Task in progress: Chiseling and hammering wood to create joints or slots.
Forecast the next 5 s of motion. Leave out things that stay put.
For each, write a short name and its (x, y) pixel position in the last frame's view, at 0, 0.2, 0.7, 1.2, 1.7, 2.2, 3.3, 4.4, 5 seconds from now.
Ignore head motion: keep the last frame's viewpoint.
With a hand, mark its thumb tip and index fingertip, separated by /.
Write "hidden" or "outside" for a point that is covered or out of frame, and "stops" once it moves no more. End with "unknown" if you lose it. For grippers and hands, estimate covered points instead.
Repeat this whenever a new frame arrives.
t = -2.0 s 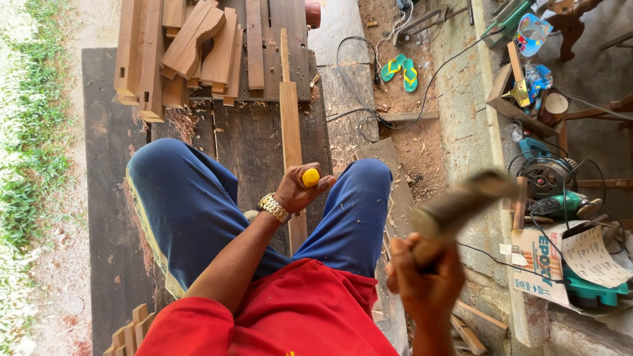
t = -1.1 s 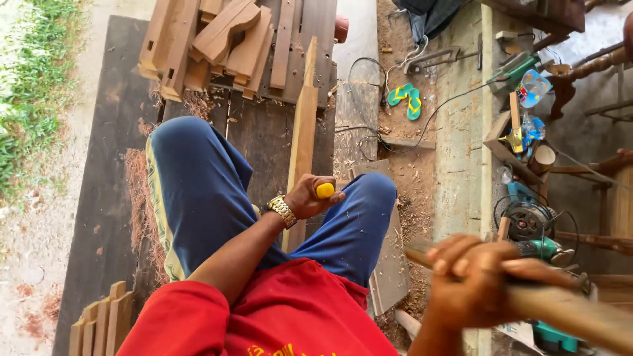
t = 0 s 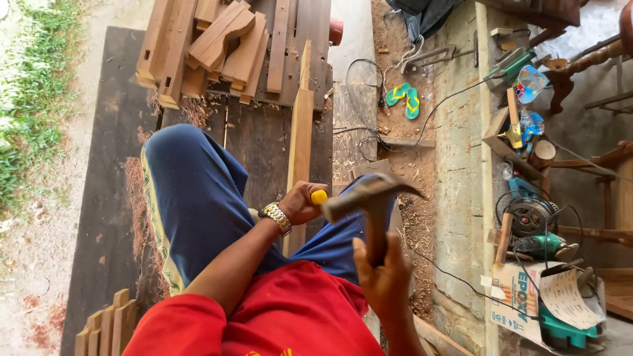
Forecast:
claw hammer with wooden handle: (375, 222) (348, 219) (360, 234) (370, 252) (378, 260) (379, 260) (372, 263) (374, 252) (366, 251)
yellow-handled chisel: (315, 200) (315, 199) (304, 227) (308, 175) (312, 139) (300, 197) (286, 183) (286, 176) (284, 178)
left hand: (334, 206)/(324, 204) (335, 206)/(323, 204) (325, 229)/(310, 225) (331, 176)/(317, 182) (329, 130)/(318, 139) (318, 200)/(327, 191) (305, 192)/(308, 178) (313, 174)/(304, 179) (308, 173)/(298, 182)
right hand: (358, 245)/(372, 245) (351, 245)/(361, 242) (348, 257)/(361, 260) (354, 269)/(364, 278) (358, 275)/(366, 281) (358, 272)/(365, 278) (361, 282)/(376, 276) (356, 272)/(369, 271) (348, 272)/(358, 272)

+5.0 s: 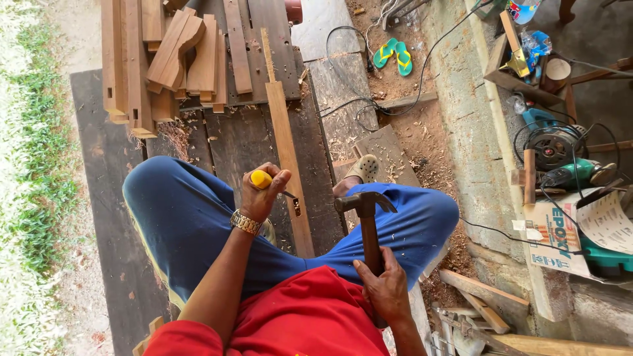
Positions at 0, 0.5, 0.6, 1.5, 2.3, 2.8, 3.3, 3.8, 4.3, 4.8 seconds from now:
claw hammer with wooden handle: (370, 235) (371, 235) (371, 235) (369, 234) (393, 273) (329, 236) (324, 227) stops
yellow-handled chisel: (266, 183) (265, 182) (265, 182) (268, 183) (291, 201) hidden hidden hidden (294, 214) (300, 227)
left hand: (288, 172)/(283, 183) (287, 170)/(282, 181) (287, 170)/(282, 181) (290, 171)/(284, 182) (318, 193)/(304, 200) (314, 201)/(308, 194) (317, 203)/(316, 198) stops
right hand: (355, 261)/(367, 258) (357, 260)/(368, 258) (357, 260)/(367, 258) (356, 260)/(368, 258) (348, 262)/(367, 239) (338, 268)/(350, 244) (339, 259)/(354, 245) (339, 257)/(349, 244) stops

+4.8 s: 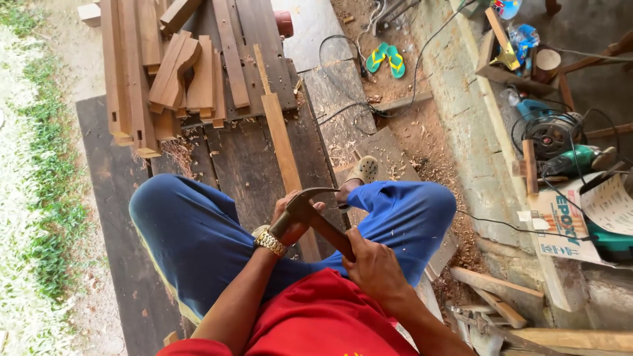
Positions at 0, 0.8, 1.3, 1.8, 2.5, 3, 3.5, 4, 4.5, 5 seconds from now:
claw hammer with wooden handle: (324, 227) (366, 222) (379, 226) (385, 223) (376, 224) (372, 225) (362, 225) (328, 235) (329, 234) (329, 230)
yellow-handled chisel: (305, 230) (316, 249) (309, 217) (272, 202) (269, 205) (270, 206) (291, 210) hidden hidden hidden
left hand: (324, 206)/(317, 201) (329, 259)/(326, 256) (333, 213)/(325, 213) (294, 190)/(289, 198) (287, 194)/(282, 201) (288, 194)/(284, 200) (315, 198)/(304, 205) (323, 212)/(315, 210) (322, 204)/(318, 206) (323, 210)/(316, 209)
right hand: (343, 256)/(352, 241) (357, 249)/(369, 243) (367, 248)/(380, 246) (370, 243)/(381, 241) (361, 247)/(373, 243) (359, 248)/(371, 245) (353, 249)/(367, 247) (344, 261)/(355, 247) (348, 258)/(357, 242) (350, 251)/(357, 242)

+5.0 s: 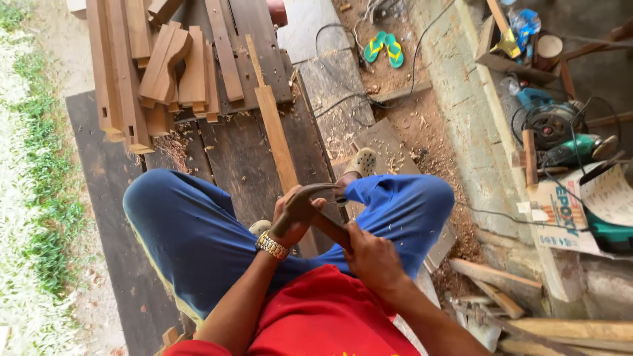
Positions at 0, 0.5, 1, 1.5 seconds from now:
claw hammer with wooden handle: (323, 222) (322, 224) (366, 214) (417, 269)
yellow-handled chisel: hidden hidden (293, 203) (321, 244)
left hand: (317, 202)/(310, 201) (320, 208)/(312, 199) (313, 203)/(308, 200) (340, 261)/(349, 249)
right hand: (345, 244)/(352, 234) (342, 247)/(350, 233) (358, 240)/(373, 239) (393, 261)/(401, 268)

